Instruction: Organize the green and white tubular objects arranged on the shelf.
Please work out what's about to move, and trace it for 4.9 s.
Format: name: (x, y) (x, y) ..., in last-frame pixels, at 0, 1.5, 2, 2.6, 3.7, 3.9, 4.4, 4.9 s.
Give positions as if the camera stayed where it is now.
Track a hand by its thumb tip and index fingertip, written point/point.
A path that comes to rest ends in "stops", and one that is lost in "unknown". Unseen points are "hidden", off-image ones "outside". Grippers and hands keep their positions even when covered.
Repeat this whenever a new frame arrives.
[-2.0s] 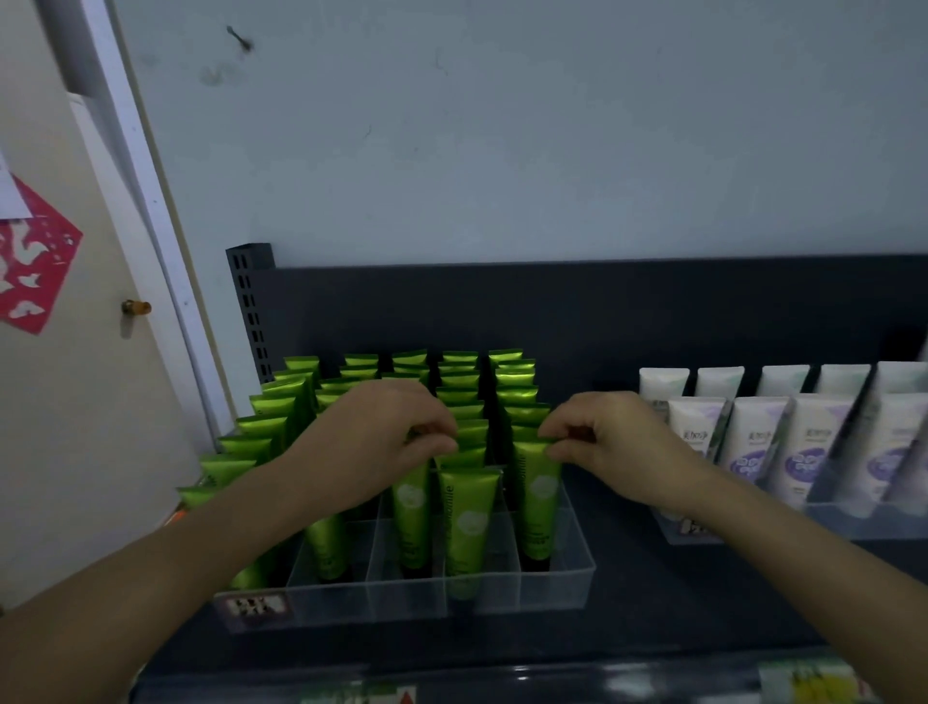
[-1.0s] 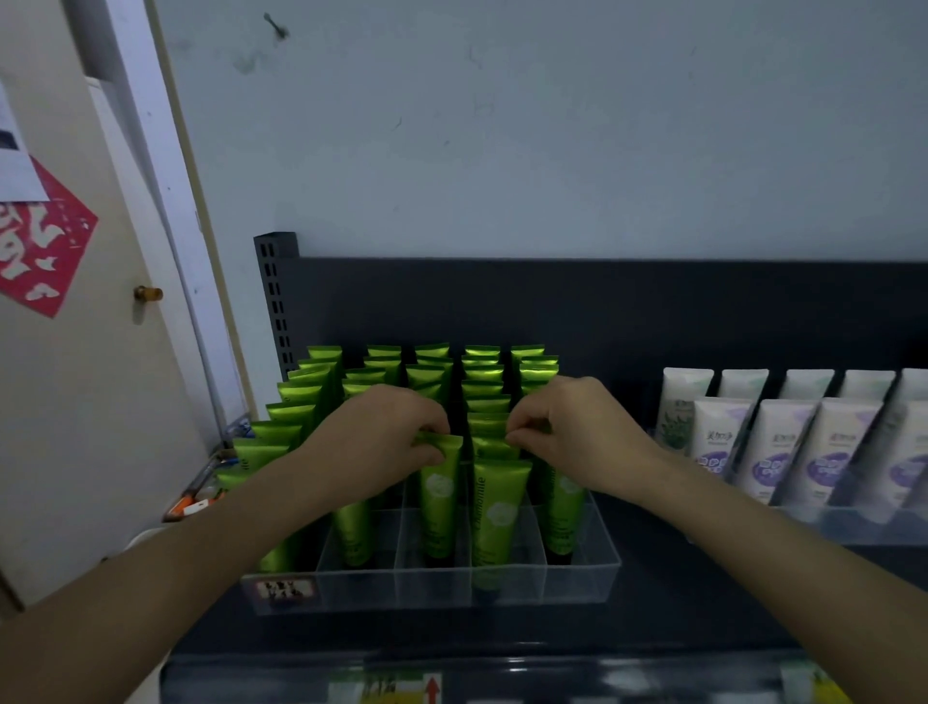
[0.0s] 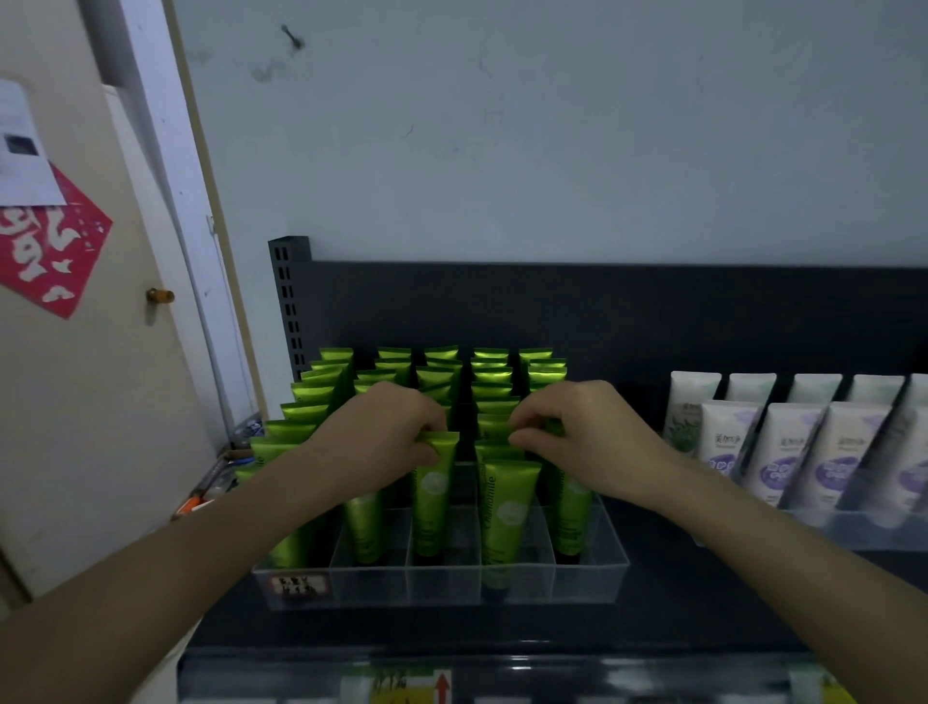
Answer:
left hand: (441, 452)/(438, 441) (394, 371)/(390, 375) (395, 368)/(391, 371) (374, 364)/(376, 360) (387, 371)/(382, 368) (383, 344)/(381, 346) (387, 350)/(386, 348) (386, 355)/(382, 355)
right hand: (508, 432)/(505, 426) (444, 364)/(436, 364) (431, 381)/(434, 382) (439, 356)/(439, 355) (434, 351)/(435, 352) (452, 351)/(444, 350) (443, 335)/(440, 333) (455, 339)/(448, 352)

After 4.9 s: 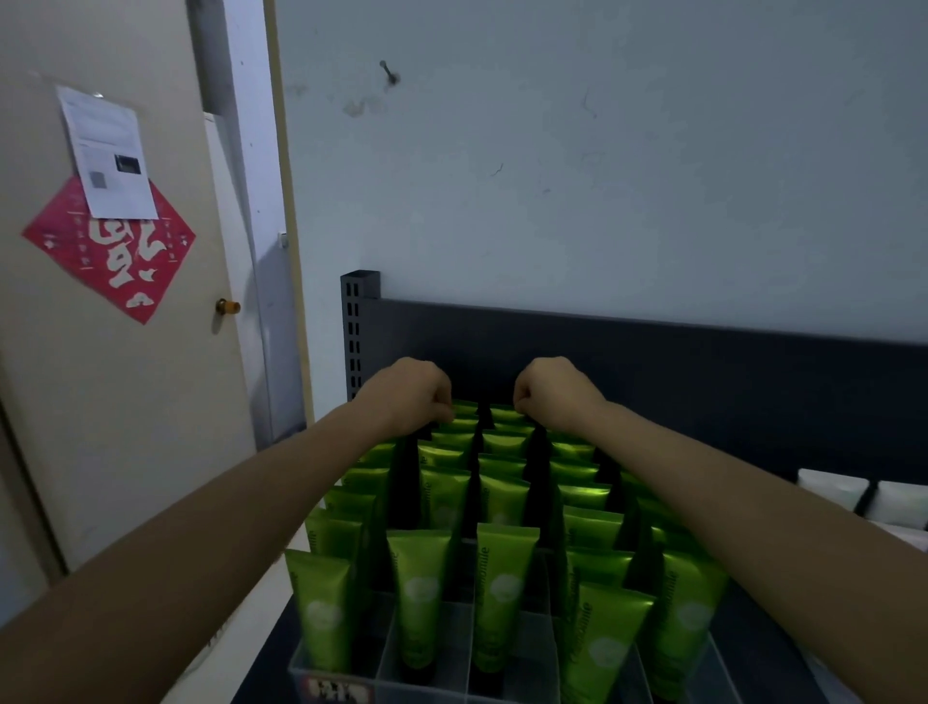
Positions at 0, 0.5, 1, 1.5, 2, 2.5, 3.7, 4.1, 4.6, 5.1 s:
left hand: (453, 409)/(447, 408) (413, 391)/(416, 391) (395, 405)/(400, 407) (384, 406)/(404, 405) (381, 415)/(401, 407) (370, 407)/(384, 405) (361, 424)/(372, 415) (361, 409)/(371, 404) (376, 373)/(386, 371) (382, 404)/(392, 398)
right hand: (528, 397)/(518, 410) (465, 405)/(464, 402) (472, 406)/(464, 417) (453, 419)/(451, 419) (449, 432)/(453, 431) (431, 479)/(446, 470) (391, 533)/(423, 534) (386, 555)/(417, 541) (461, 406)/(458, 401) (455, 418)/(452, 413)

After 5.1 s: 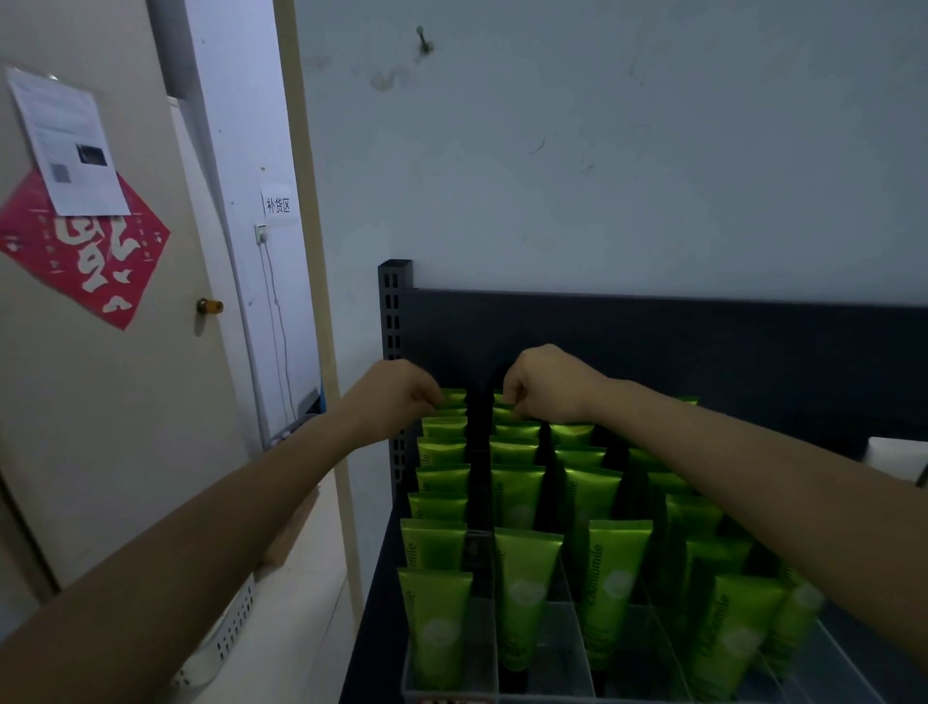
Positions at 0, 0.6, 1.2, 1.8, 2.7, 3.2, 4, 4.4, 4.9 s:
left hand: (436, 400)/(442, 394) (440, 382)/(437, 390) (433, 380)/(430, 390) (442, 384)/(445, 379) (427, 413)/(435, 406) (435, 469)/(445, 453) (422, 435)/(431, 428) (437, 484)/(445, 479) (458, 594)/(465, 565)
right hand: (513, 411)/(508, 405) (519, 389)/(515, 384) (508, 398)/(504, 387) (520, 419)/(512, 416) (509, 463)/(504, 452) (514, 464)/(509, 447) (501, 545)/(498, 524) (511, 558)/(502, 527) (510, 552)/(490, 513)

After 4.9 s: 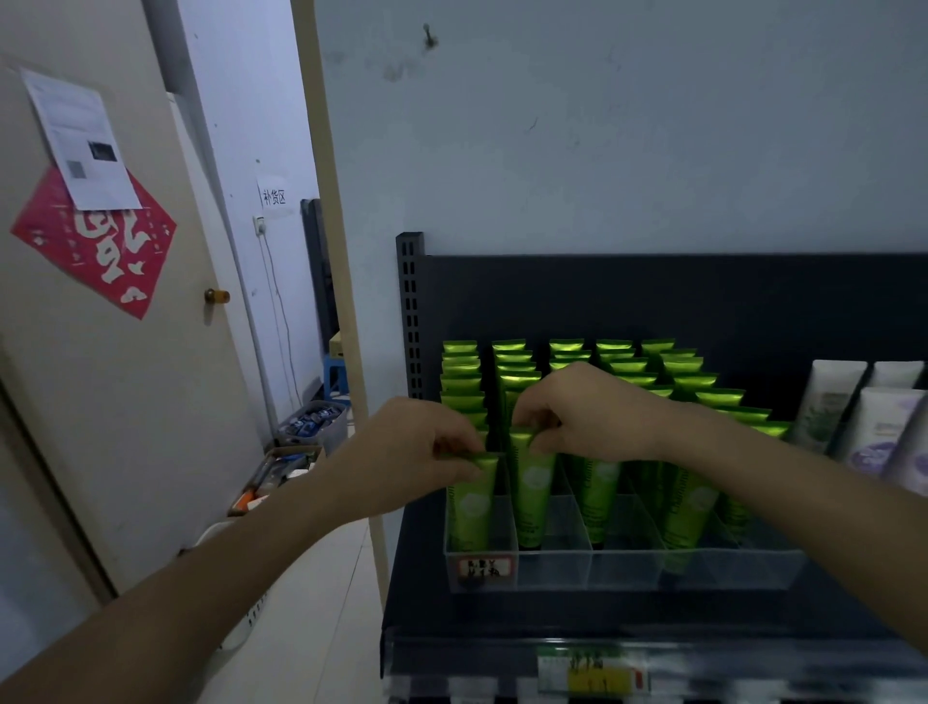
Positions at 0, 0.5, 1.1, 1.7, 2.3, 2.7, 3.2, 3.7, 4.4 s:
left hand: (486, 467)/(489, 450) (484, 469)/(489, 452) (557, 430)/(545, 401) (709, 475)/(695, 454) (682, 426)/(677, 419) (566, 338)/(561, 336) (551, 339)/(546, 341) (540, 335)/(535, 337) (527, 335)/(524, 339)
right hand: (523, 443)/(505, 419) (534, 445)/(514, 397) (642, 390)/(618, 371) (743, 452)/(723, 433) (711, 450)/(696, 438) (629, 345)/(612, 337) (576, 360)/(567, 357) (579, 352)/(569, 348) (569, 330)/(563, 319)

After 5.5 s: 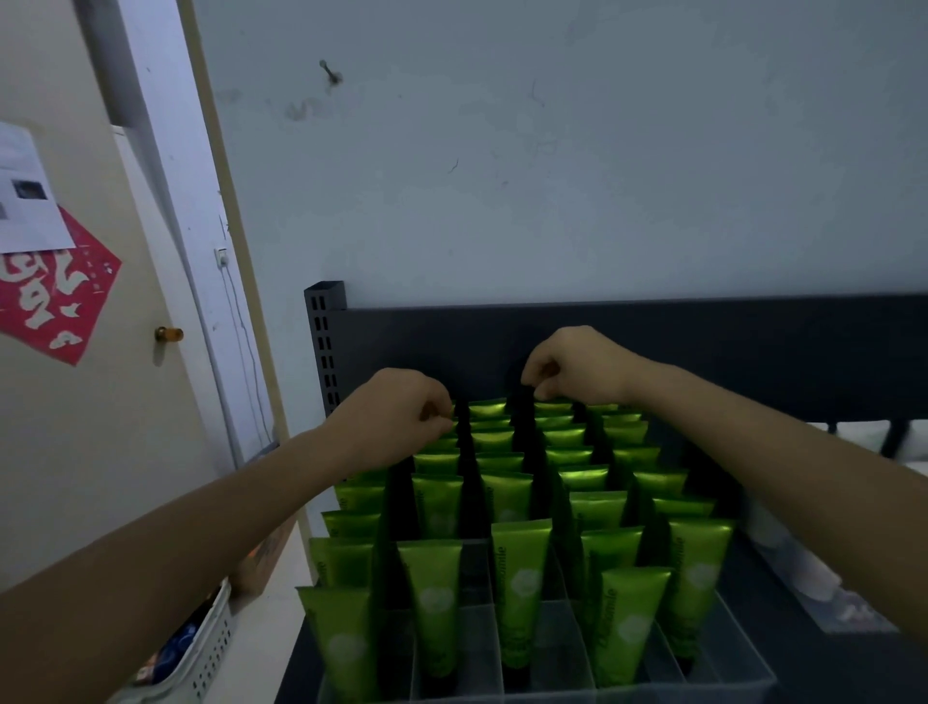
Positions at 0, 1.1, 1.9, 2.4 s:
left hand: (454, 416)/(456, 413) (492, 436)/(491, 432) (517, 453)/(512, 446) (552, 480)/(537, 478)
right hand: (536, 390)/(523, 374) (547, 401)/(537, 400) (578, 422)/(572, 417) (569, 426)/(564, 426)

